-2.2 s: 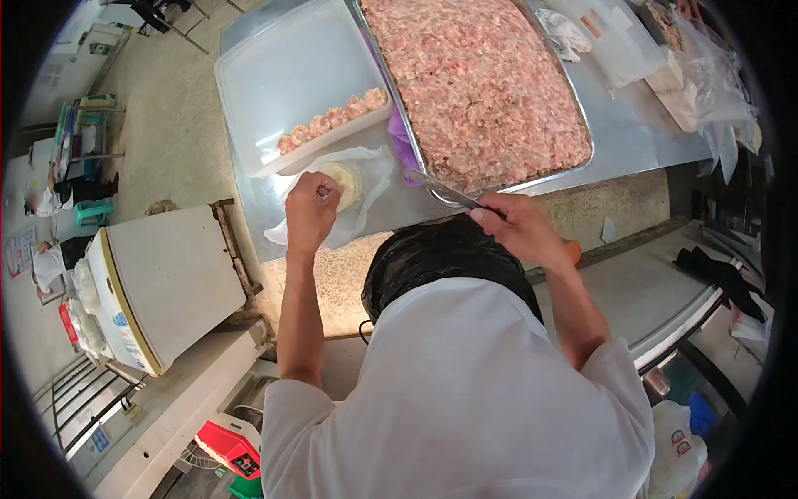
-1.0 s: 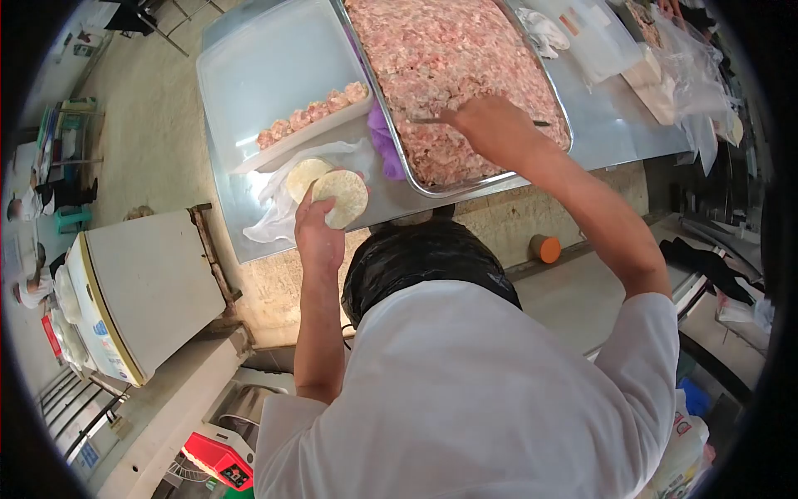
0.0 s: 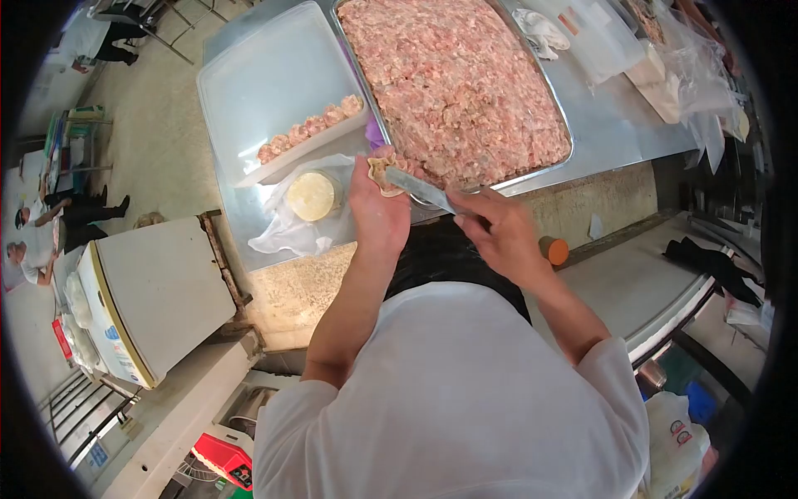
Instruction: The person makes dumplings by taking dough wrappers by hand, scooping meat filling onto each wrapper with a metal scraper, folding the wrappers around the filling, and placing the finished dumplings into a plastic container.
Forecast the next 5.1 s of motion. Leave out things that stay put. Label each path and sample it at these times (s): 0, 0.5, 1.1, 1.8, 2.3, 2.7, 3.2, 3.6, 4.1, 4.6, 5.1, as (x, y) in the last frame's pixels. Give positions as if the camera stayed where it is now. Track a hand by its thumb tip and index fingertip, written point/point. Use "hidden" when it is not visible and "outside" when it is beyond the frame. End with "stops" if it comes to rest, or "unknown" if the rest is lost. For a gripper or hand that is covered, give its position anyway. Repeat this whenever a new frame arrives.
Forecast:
metal scraper with black handle: (424, 191) (416, 194) (465, 211) (449, 184) (455, 192) (456, 199) (457, 215) (448, 218) (467, 196) (459, 216) (466, 194)
round dough wrapper / dumpling: (385, 176) (373, 177) (425, 224) (377, 229) (378, 221) (396, 211) (412, 219) (414, 227) (410, 214) (410, 230) (405, 221)
left hand: (354, 160)/(388, 151) (346, 153)/(373, 158) (443, 257)/(444, 214) (409, 238)/(397, 232) (409, 230)/(395, 225) (429, 233)/(411, 201) (444, 243)/(429, 223) (443, 243)/(433, 231) (443, 236)/(427, 203) (441, 238)/(431, 224) (437, 241)/(426, 197)
right hand: (465, 218)/(455, 193) (460, 216)/(449, 193) (504, 194)/(511, 196) (480, 195)/(476, 194) (487, 198)/(484, 197) (487, 204)/(494, 215) (492, 207)/(497, 208) (480, 209)/(495, 213) (499, 190)/(511, 201) (489, 204)/(501, 207) (497, 195)/(519, 203)

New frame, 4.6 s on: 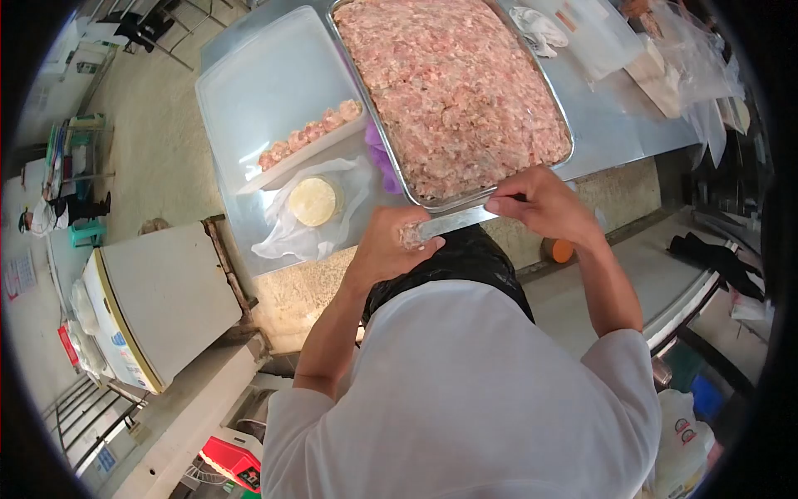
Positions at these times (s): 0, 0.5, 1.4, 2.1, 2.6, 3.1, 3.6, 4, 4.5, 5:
metal scraper with black handle: (459, 220) (466, 197) (450, 212) (435, 207) (431, 228) (438, 231) (438, 228) (420, 221) (372, 212) (362, 216)
round dough wrapper / dumpling: (410, 235) (405, 225) (392, 230) (350, 221) (242, 173) (247, 167) (254, 167) stops
round dough wrapper / dumpling: hidden hidden hidden hidden (313, 200) (313, 200) (313, 200) (313, 200) (316, 200) (263, 208)
left hand: (442, 242)/(431, 228) (438, 245)/(425, 201) (434, 246)/(417, 225) (380, 234)/(372, 204) (241, 181)/(243, 159) (250, 164)/(248, 154) (253, 155)/(254, 139) (330, 204)/(313, 202) (310, 202)/(311, 198) (263, 202)/(267, 198)
right hand: (489, 206)/(502, 209) (496, 198)/(519, 205) (480, 202)/(497, 208) (462, 195)/(485, 204) (460, 222)/(469, 234) (463, 225)/(478, 240) (463, 236)/(459, 226) (445, 234)/(437, 224) (399, 230)/(398, 242) (385, 229)/(381, 224)

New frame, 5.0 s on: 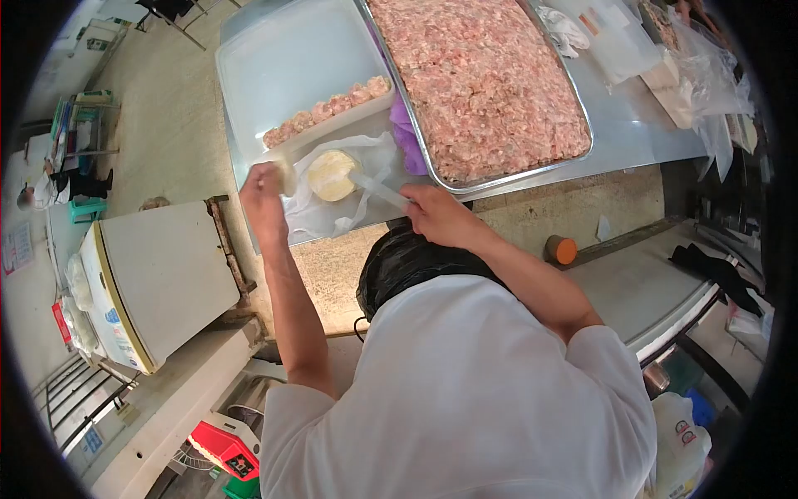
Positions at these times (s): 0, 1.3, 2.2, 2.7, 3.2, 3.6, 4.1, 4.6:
metal scraper with black handle: (384, 192) (448, 86) (473, 124) (460, 168) (437, 177) (473, 188) (485, 198) (474, 202)
round dough wrapper / dumpling: (282, 176) (360, 194) (362, 156) (388, 162) (406, 162) (429, 193) (432, 207) (436, 208)
left hand: (281, 171)/(286, 167) (342, 182)/(352, 161) (325, 146)/(351, 130) (351, 152)/(386, 138) (370, 139)/(399, 134) (433, 199)/(440, 179) (466, 234)/(450, 219) (468, 219)/(462, 195)
right hand: (408, 207)/(403, 202) (478, 94)/(465, 91) (505, 148)/(494, 131) (487, 186)/(472, 171) (475, 202)/(464, 179) (514, 185)/(511, 178) (519, 188)/(532, 192) (506, 195)/(525, 205)

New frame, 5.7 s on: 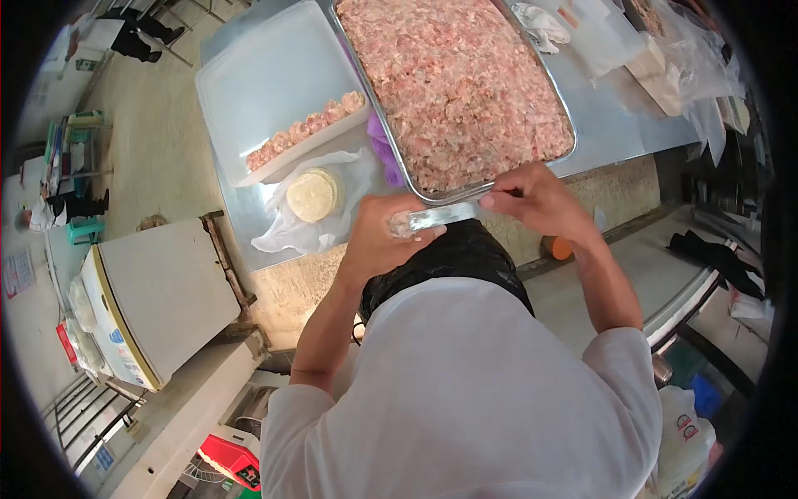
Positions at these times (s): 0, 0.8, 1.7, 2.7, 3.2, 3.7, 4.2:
metal scraper with black handle: (444, 215) (442, 218) (446, 204) (449, 226) (455, 205) (365, 202) (332, 178)
round dough wrapper / dumpling: (400, 225) (399, 233) (337, 224) (240, 172) stops
left hand: (442, 237)/(428, 218) (437, 239)/(419, 233) (354, 240)/(354, 215) (231, 174)/(242, 153) (276, 167)/(275, 160) (313, 194)/(310, 195) (316, 199)/(308, 196)
right hand: (485, 199)/(507, 207) (476, 202)/(496, 208) (475, 196)/(493, 208) (474, 220)/(495, 237) (483, 220)/(482, 218) (379, 219)/(385, 234) (338, 200)/(342, 204)

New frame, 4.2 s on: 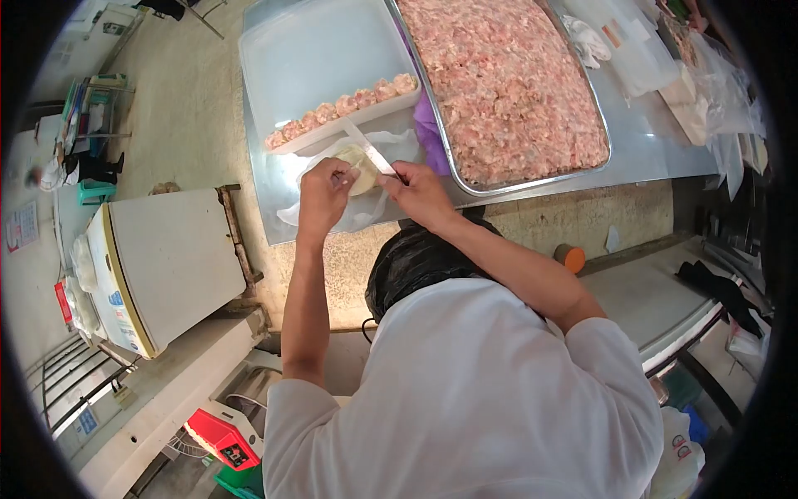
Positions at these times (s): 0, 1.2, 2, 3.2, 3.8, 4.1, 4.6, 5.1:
metal scraper with black handle: (375, 156) (480, 118) (466, 161) (503, 180) (475, 179) (467, 188) (458, 177) (496, 212)
round dough wrapper / dumpling: (357, 168) (380, 179) (443, 150) (421, 165) (438, 159) (428, 163) (423, 163) (461, 222)
left hand: (356, 175)/(348, 171) (369, 170)/(380, 154) (420, 132)/(444, 122) (387, 150)/(421, 138) (406, 139)/(440, 135) (400, 143)/(432, 141) (387, 147)/(411, 146) (484, 265)/(483, 223)
right hand: (380, 178)/(382, 183) (509, 128)/(498, 122) (507, 189)/(495, 166) (526, 207)/(513, 195) (512, 208)/(503, 184) (502, 215)/(491, 204) (490, 202)/(484, 180) (530, 202)/(539, 199)

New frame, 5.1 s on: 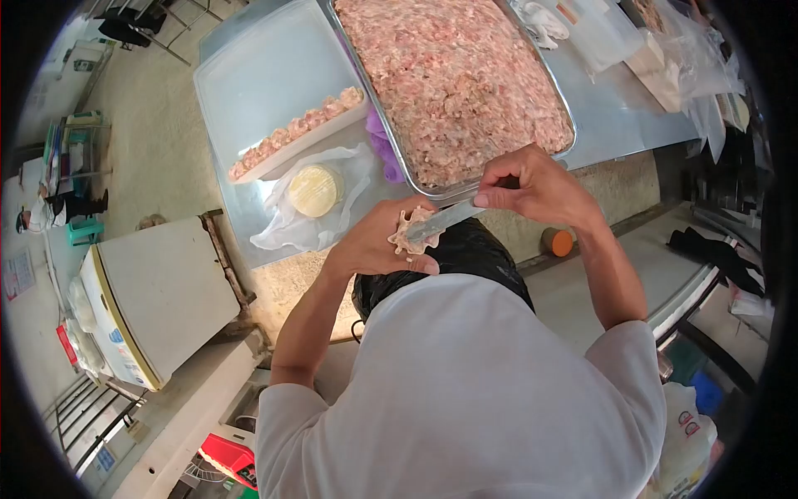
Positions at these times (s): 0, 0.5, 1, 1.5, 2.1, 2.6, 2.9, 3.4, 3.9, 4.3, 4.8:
metal scraper with black handle: (446, 217) (441, 222) (450, 200) (443, 211) (454, 199) (438, 209) (453, 184) (441, 205) (465, 184) (474, 194) (449, 215)
round dough wrapper / dumpling: (413, 232) (411, 229) (407, 215) (415, 225) (402, 215) (409, 222) (408, 207) (414, 214) (411, 198) (393, 189) (337, 77)
left hand: (440, 273)/(436, 229) (439, 252)/(427, 233) (445, 228)/(432, 209) (444, 230)/(434, 216) (439, 221)/(428, 210) (438, 226)/(430, 212) (437, 221)/(422, 192) (438, 222)/(436, 207) (444, 217)/(431, 189) (414, 209)/(419, 180) (331, 88)/(338, 65)
right hand: (480, 202)/(492, 197) (474, 211)/(492, 211) (487, 189)/(506, 196) (479, 200)/(497, 205) (491, 189)/(510, 195) (476, 195)/(492, 200) (491, 178)/(512, 191) (481, 193)/(497, 199) (499, 183)/(516, 196) (507, 192)/(517, 206) (481, 212)/(495, 227)

